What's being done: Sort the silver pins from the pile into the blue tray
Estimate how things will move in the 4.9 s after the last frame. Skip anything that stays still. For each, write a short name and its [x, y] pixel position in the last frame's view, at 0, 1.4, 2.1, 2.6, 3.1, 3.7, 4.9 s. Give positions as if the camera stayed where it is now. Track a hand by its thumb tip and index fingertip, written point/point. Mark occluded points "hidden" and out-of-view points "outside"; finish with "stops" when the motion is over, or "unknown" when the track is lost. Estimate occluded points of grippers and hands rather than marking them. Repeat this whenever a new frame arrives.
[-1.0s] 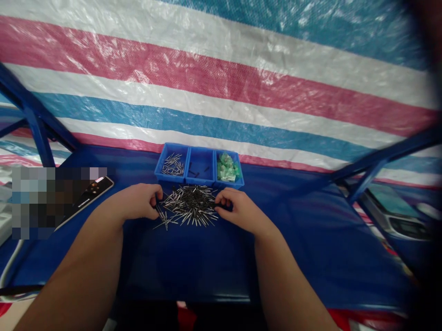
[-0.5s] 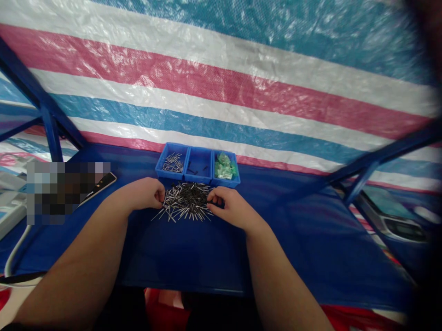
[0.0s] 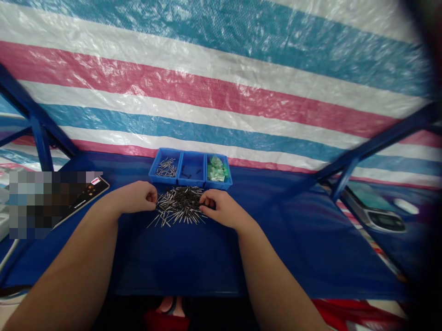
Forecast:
silver pin: hidden hidden hidden hidden [158, 179] [161, 168] hidden
left hand: [151, 206]/[152, 207] [148, 209]/[153, 209] [159, 175]/[154, 168] [157, 208]/[156, 205] [158, 183]/[157, 183] [159, 170]/[157, 165] [159, 204]/[162, 203]

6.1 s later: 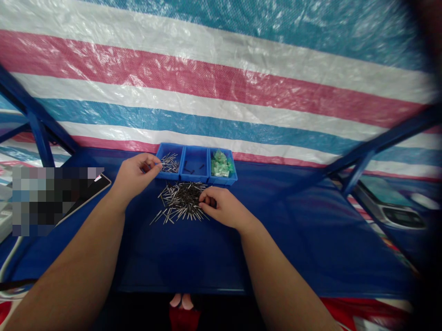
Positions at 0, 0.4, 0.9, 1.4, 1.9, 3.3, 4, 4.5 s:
silver pin: hidden hidden hidden [167, 183] [163, 163] hidden hidden hidden
silver pin: hidden hidden hidden hidden hidden [200, 197] [198, 192] [197, 188]
left hand: [161, 167]/[158, 164] [162, 210]/[155, 205] [160, 211]/[161, 210] [164, 186]/[164, 188] [160, 163]/[157, 161] [188, 194]/[191, 193] [188, 191]/[190, 192] [188, 184]/[190, 185]
right hand: [203, 205]/[201, 204] [204, 205]/[202, 205] [201, 225]/[203, 218] [197, 222]/[199, 216] [196, 221]/[198, 217] [208, 200]/[210, 204] [205, 196]/[207, 198] [202, 193]/[205, 193]

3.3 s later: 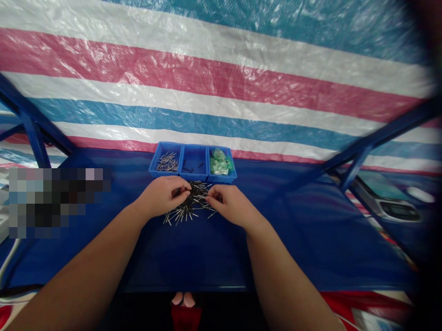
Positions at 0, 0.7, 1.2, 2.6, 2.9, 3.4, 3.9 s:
silver pin: [200, 196] [198, 191] [197, 186] hidden hidden hidden hidden
left hand: [188, 193]/[191, 192] [188, 190]/[190, 191] [188, 183]/[189, 184] [171, 172]/[170, 170] [172, 174]/[172, 172] [192, 194]/[194, 192] [196, 201]/[195, 203]
right hand: [208, 199]/[210, 202] [205, 194]/[207, 196] [202, 192]/[205, 192] [204, 180]/[207, 168] [229, 203]/[229, 201] [216, 197]/[212, 198] [203, 198]/[202, 201]

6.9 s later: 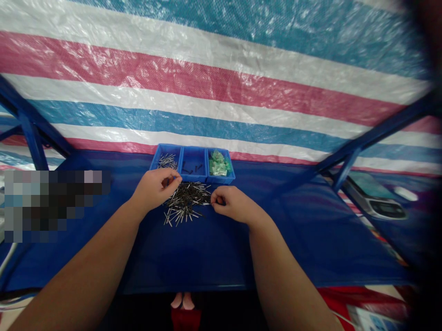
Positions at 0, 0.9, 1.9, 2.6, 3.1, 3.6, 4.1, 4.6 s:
silver pin: hidden hidden [197, 197] [180, 165] hidden hidden hidden hidden
left hand: [180, 180]/[179, 181] [177, 173]/[176, 173] [193, 197]/[195, 195] [174, 170]/[173, 171] [178, 175]/[172, 182] [175, 181]/[175, 184] [182, 197]/[183, 193] [182, 196]/[182, 194]
right hand: [217, 205]/[214, 206] [208, 205]/[208, 202] [208, 203]/[206, 204] [205, 201]/[203, 196] [206, 200]/[203, 200] [209, 178]/[209, 175] [199, 174]/[201, 164] [202, 181]/[201, 181]

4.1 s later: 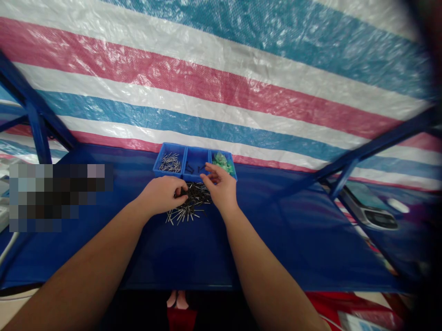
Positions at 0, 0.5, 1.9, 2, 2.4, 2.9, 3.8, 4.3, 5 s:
left hand: [185, 196]/[186, 192] [184, 195]/[184, 193] [191, 190]/[194, 189] [190, 189]/[193, 187] [188, 190]/[190, 188] [194, 191]/[192, 186] [181, 194]/[185, 192] stops
right hand: [203, 174]/[205, 164] [206, 182]/[204, 181] [197, 191]/[194, 190] [200, 190]/[197, 190] [197, 184]/[202, 165] [195, 190]/[195, 189] [198, 192]/[194, 189] [197, 192]/[195, 193] [198, 188]/[196, 188]

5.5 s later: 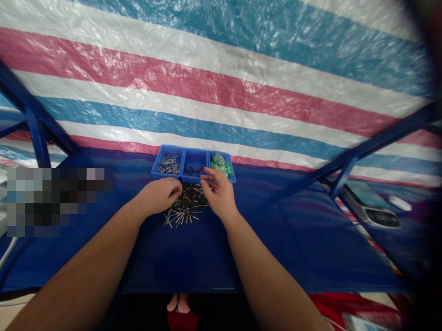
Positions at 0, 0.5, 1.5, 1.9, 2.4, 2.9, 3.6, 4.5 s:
left hand: [178, 192]/[179, 194] [188, 189]/[188, 192] [180, 196]/[182, 195] stops
right hand: [202, 180]/[202, 169] [194, 189]/[194, 188] [194, 194]/[191, 191] [200, 199]/[195, 197] [199, 189]/[198, 189] [199, 187]/[198, 185] [191, 201]/[187, 201] [191, 204]/[193, 202]

